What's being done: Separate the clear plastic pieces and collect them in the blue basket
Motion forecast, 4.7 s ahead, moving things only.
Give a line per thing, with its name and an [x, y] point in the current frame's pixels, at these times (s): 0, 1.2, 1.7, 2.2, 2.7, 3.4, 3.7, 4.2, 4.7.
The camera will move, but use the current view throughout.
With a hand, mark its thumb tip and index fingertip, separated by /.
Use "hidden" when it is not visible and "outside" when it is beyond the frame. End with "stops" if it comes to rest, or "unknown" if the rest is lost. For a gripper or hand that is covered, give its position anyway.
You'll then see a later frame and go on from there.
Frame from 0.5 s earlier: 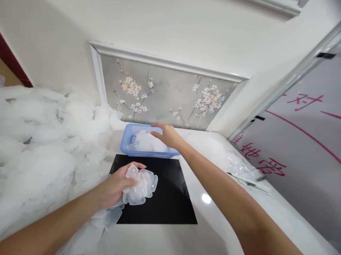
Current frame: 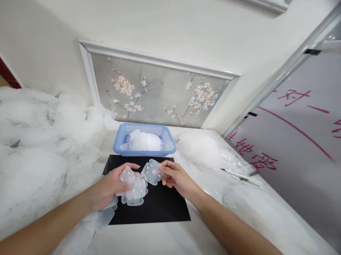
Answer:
bunch of clear plastic pieces: [133, 188] [134, 185] [133, 185] [124, 173] [126, 174] [127, 174] [126, 174] [126, 175] [124, 177]
clear plastic lid piece: [152, 172] [154, 171] [154, 171] [165, 178] [176, 187] [175, 187] [175, 186] [178, 189] [168, 201]
clear plastic lid piece: hidden hidden hidden [137, 183] [154, 167] [153, 167] [153, 167] [176, 186] hidden
left hand: [137, 187]/[138, 168] [137, 185]/[139, 169] [136, 185]/[138, 169] [136, 170]/[140, 167] [138, 173]/[140, 167] [138, 174]/[138, 167] [138, 175]/[138, 167] [135, 177]/[139, 168] [133, 178]/[140, 167]
right hand: [157, 166]/[161, 170] [162, 166]/[163, 162] [163, 167]/[163, 163] [148, 188]/[141, 190] [162, 163]/[160, 166] [161, 163]/[160, 165] [161, 162]/[160, 166] [170, 159]/[169, 170] [151, 180]/[149, 181]

